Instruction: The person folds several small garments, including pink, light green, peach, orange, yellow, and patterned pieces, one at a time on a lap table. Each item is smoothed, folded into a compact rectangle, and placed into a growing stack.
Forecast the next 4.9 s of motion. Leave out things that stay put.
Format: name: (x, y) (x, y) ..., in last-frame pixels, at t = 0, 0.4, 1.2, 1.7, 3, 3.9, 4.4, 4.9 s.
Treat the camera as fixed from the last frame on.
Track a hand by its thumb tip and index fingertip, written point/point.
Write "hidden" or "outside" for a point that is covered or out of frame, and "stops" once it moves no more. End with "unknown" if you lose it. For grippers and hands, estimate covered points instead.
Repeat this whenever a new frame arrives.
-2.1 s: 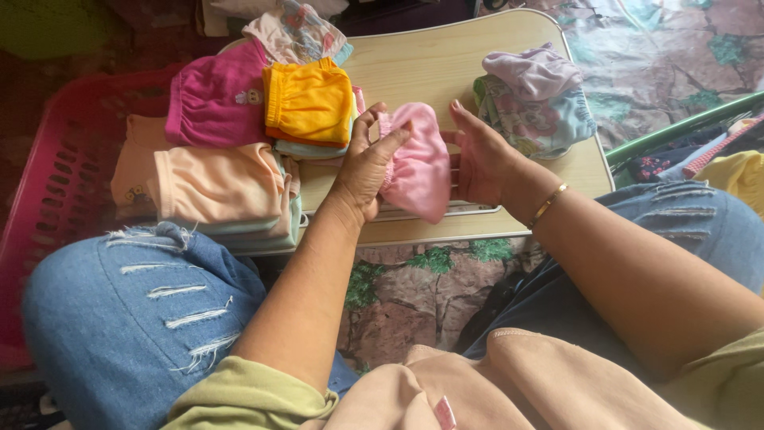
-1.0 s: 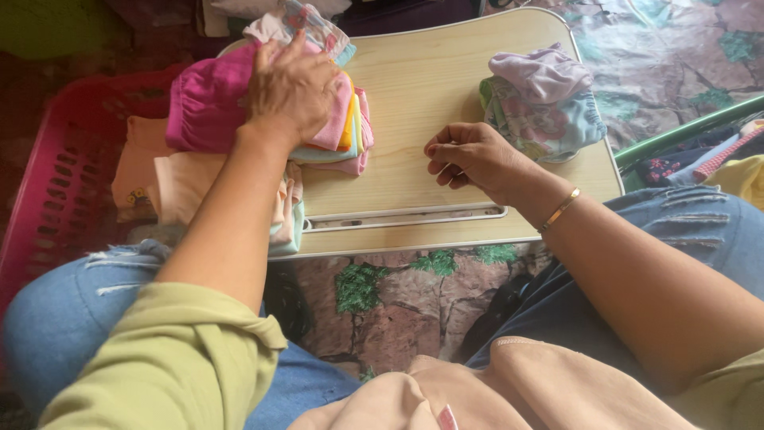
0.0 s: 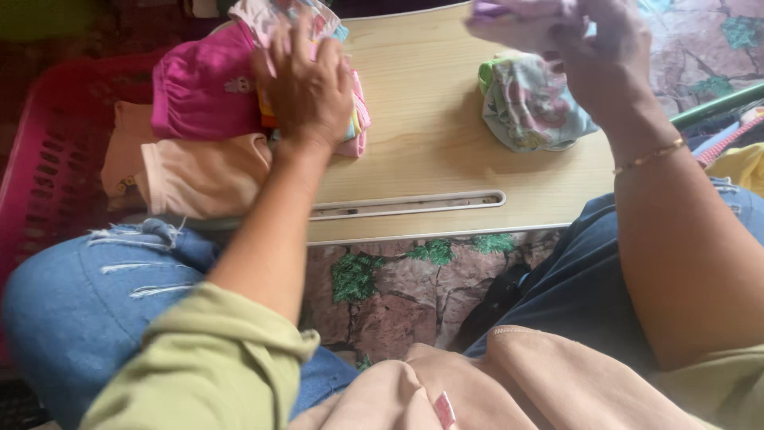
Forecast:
lavender underwear: (525, 21) (438, 129) (446, 166) (399, 117) (426, 143) (412, 162) (426, 197) (429, 129)
left hand: (350, 54)/(336, 50) (411, 118)/(408, 110) (446, 130)/(435, 113) (368, 69)/(384, 75) (406, 107)/(413, 117) (397, 158)/(383, 142) (402, 153)/(409, 130) (409, 182)/(407, 164)
right hand: (550, 39)/(552, 22) (473, 93)/(475, 78) (463, 108)/(451, 91) (480, 70)/(460, 95) (436, 131)/(439, 128) (429, 161)/(431, 130) (443, 153)/(435, 148) (455, 168)/(451, 147)

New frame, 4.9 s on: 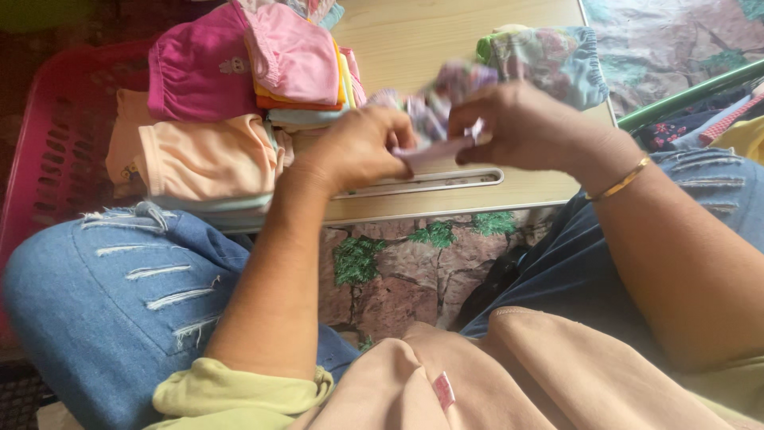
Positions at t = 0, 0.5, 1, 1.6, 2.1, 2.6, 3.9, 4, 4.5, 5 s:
lavender underwear: (430, 117) (419, 151) (409, 159) (406, 163) (398, 145) (405, 128) (414, 143) (406, 136) (285, 54) (305, 59)
left hand: (410, 170)/(408, 153) (395, 164)/(382, 164) (364, 162)/(352, 153) (373, 136)/(364, 132) (369, 154)/(370, 147) (388, 162)/(398, 152) (411, 138)/(384, 129) (398, 122)/(366, 111) (269, 41)/(240, 21) (314, 18)/outside
right hand: (456, 156)/(452, 135) (443, 149)/(442, 128) (436, 153)/(439, 142) (426, 139)/(433, 121) (436, 167)/(410, 147) (432, 152)/(425, 149) (439, 156)/(440, 122) (440, 157)/(440, 122) (434, 159)/(439, 128) (454, 129)/(457, 122)

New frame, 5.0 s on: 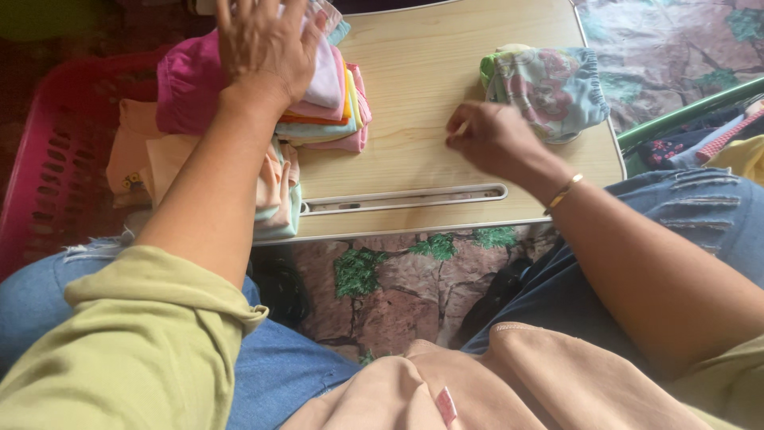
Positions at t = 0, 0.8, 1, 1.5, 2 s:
light blue cartoon-print underwear: (549, 91) (545, 85) (498, 105) (413, 179) (404, 146)
left hand: (316, 24)/outside (339, 89)/(328, 53) (395, 107)/(399, 49) (421, 149)/(409, 137) (373, 96)/(370, 85)
right hand: (454, 138)/(456, 131) (572, 82)/(588, 61) (523, 85)/(515, 65) (460, 133)/(445, 113) (516, 112)/(515, 91)

